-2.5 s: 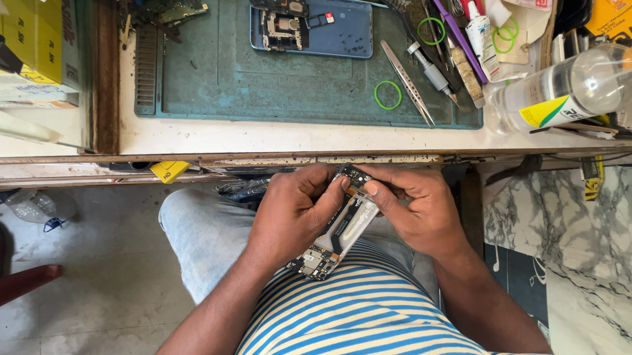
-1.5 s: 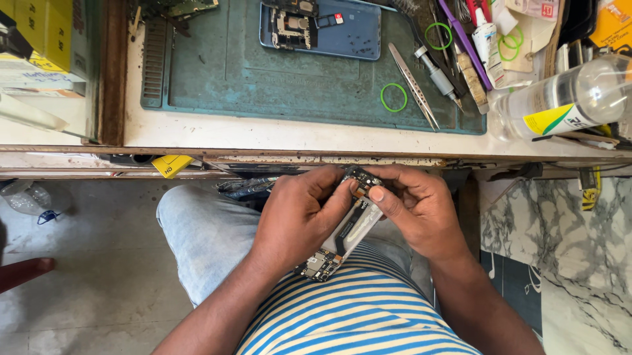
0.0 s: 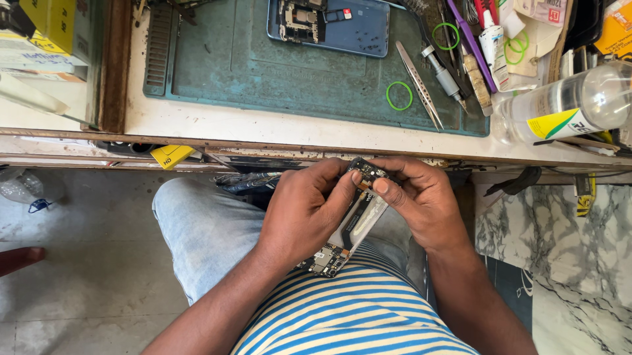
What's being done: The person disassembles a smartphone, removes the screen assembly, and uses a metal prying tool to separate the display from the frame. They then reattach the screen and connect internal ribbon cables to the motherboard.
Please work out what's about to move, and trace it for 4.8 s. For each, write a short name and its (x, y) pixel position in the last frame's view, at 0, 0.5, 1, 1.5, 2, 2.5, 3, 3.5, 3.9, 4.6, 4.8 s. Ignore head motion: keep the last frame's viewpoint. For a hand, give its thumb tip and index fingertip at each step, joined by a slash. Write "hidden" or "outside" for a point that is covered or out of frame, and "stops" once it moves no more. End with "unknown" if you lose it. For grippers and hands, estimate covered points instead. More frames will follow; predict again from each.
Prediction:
left hand: (356, 174)/(354, 182) (357, 176)/(354, 181) (357, 176)/(354, 183) (361, 182)/(357, 185) (365, 187)/(361, 190) (365, 187)/(357, 198) (367, 189)/(360, 194) (370, 189)/(358, 199) (364, 187)/(359, 192) stops
right hand: (379, 185)/(370, 165) (377, 187)/(371, 162) (379, 188)/(376, 164) (383, 191)/(380, 171) (385, 192)/(382, 176) (384, 192)/(383, 179) (389, 193)/(386, 181) (387, 193)/(386, 181) (392, 191)/(387, 176) stops

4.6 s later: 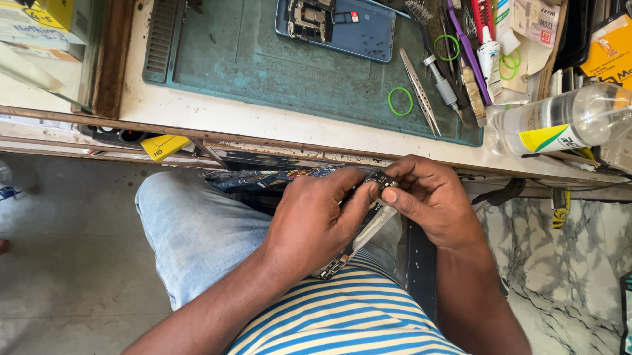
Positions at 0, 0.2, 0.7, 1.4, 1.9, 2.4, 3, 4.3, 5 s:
opened smartphone frame with exposed circuit boards: (359, 227) (359, 227) (359, 226) (361, 227) (364, 226) (368, 222) (368, 216) (364, 212) (362, 214)
left hand: (372, 188)/(363, 194) (370, 189)/(360, 196) (372, 188)/(362, 194) (373, 190)/(361, 201) (373, 190)/(359, 200) (371, 193)/(364, 197) (364, 188)/(360, 188) (361, 181)/(358, 182) (358, 178)/(357, 182)
right hand: (392, 194)/(385, 181) (392, 195)/(387, 180) (391, 196)/(388, 181) (389, 196)/(386, 183) (386, 195)/(387, 181) (388, 201)/(388, 181) (380, 195)/(382, 176) (394, 181)/(383, 165) (382, 180)/(376, 166)

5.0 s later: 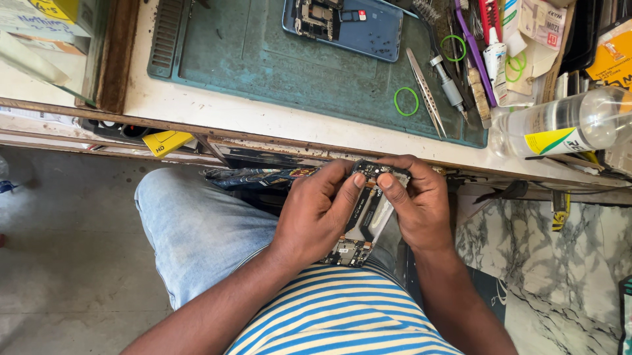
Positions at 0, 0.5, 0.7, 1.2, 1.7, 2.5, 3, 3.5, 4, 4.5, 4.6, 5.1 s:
opened smartphone frame with exposed circuit boards: (363, 213) (361, 213) (361, 211) (359, 207) (356, 210) (357, 202) (359, 204) (361, 207) (366, 204) (369, 201) stops
left hand: (360, 177)/(358, 181) (354, 169)/(353, 182) (355, 172)/(349, 188) (360, 173)/(362, 163) (361, 177)/(363, 170) (355, 192)/(364, 191) (354, 193)/(364, 193) (364, 198)/(357, 192) (369, 202)/(359, 200) (373, 203)/(364, 196) stops
right hand: (383, 179)/(377, 165) (385, 179)/(383, 159) (385, 176)/(384, 158) (386, 171)/(385, 155) (385, 170)/(385, 155) (400, 168)/(395, 146) (398, 173)/(386, 156) (396, 181)/(398, 165) (393, 182)/(395, 176) stops

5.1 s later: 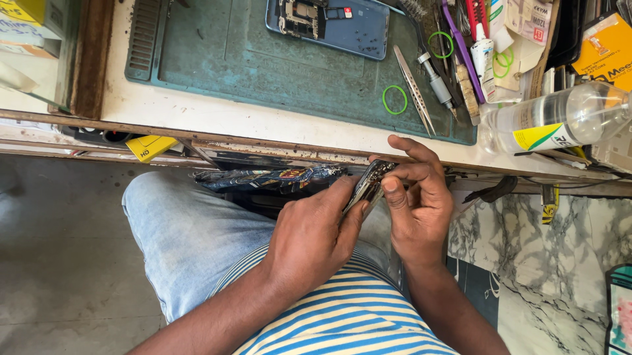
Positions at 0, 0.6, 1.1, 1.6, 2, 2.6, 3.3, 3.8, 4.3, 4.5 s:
left hand: (363, 205)/(355, 198) (365, 206)/(357, 198) (364, 205)/(357, 195) (366, 206)/(364, 184) (367, 206)/(366, 181) (368, 207)/(363, 194) (362, 204)/(351, 200) (364, 204)/(350, 202) (363, 205)/(353, 200) (360, 203)/(347, 203)
right hand: (385, 181)/(386, 176) (385, 179)/(388, 175) (387, 179)/(390, 173) (389, 176)/(394, 173) (393, 177)/(407, 165) (393, 177)/(407, 166) (384, 173)/(395, 163) (385, 174)/(396, 164) (381, 174)/(394, 164) (379, 174)/(389, 164)

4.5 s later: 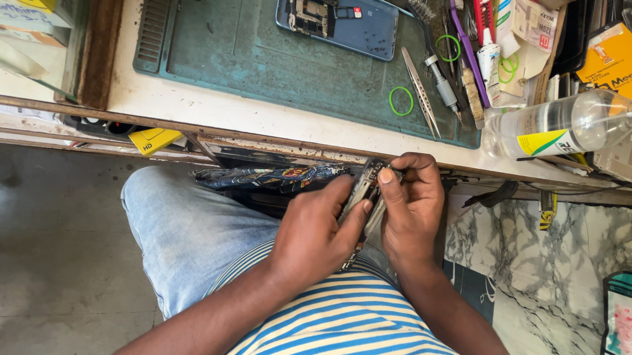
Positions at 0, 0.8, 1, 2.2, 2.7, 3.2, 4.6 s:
left hand: (365, 204)/(352, 204) (367, 195)/(356, 191) (372, 202)/(362, 191) (358, 182)/(347, 180) (358, 182)/(347, 189) (361, 182)/(350, 188) (356, 180)/(354, 182)
right hand: (384, 176)/(395, 166) (390, 192)/(399, 177) (387, 199)/(407, 188) (367, 183)/(371, 170) (372, 188)/(376, 176) stops

